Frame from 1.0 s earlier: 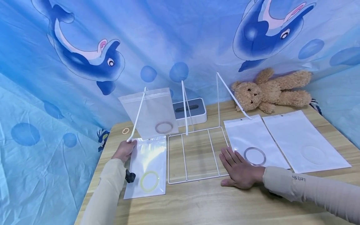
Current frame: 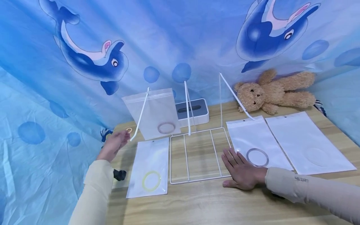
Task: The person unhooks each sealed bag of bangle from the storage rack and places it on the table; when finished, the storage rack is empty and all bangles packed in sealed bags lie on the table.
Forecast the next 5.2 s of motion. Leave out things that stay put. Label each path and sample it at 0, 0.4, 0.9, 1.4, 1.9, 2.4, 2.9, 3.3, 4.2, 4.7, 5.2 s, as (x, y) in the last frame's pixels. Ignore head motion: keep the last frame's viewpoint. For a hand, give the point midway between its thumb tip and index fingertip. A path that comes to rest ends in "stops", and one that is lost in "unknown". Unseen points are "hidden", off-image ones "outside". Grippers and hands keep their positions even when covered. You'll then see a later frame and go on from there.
sealed bag with reddish-brown bangle: (153, 114) (153, 114) (153, 113) (153, 114) (151, 116) (152, 124) (149, 134) (146, 142) (138, 159) (132, 172) (111, 190)
left hand: (122, 132) (116, 107) (125, 101) (127, 102) (125, 105) (122, 116) (118, 126) (113, 133) (103, 146) (95, 157) (78, 174)

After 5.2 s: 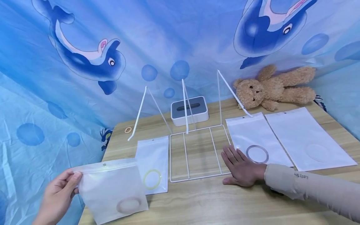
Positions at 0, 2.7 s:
sealed bag with reddish-brown bangle: (111, 189) (117, 169)

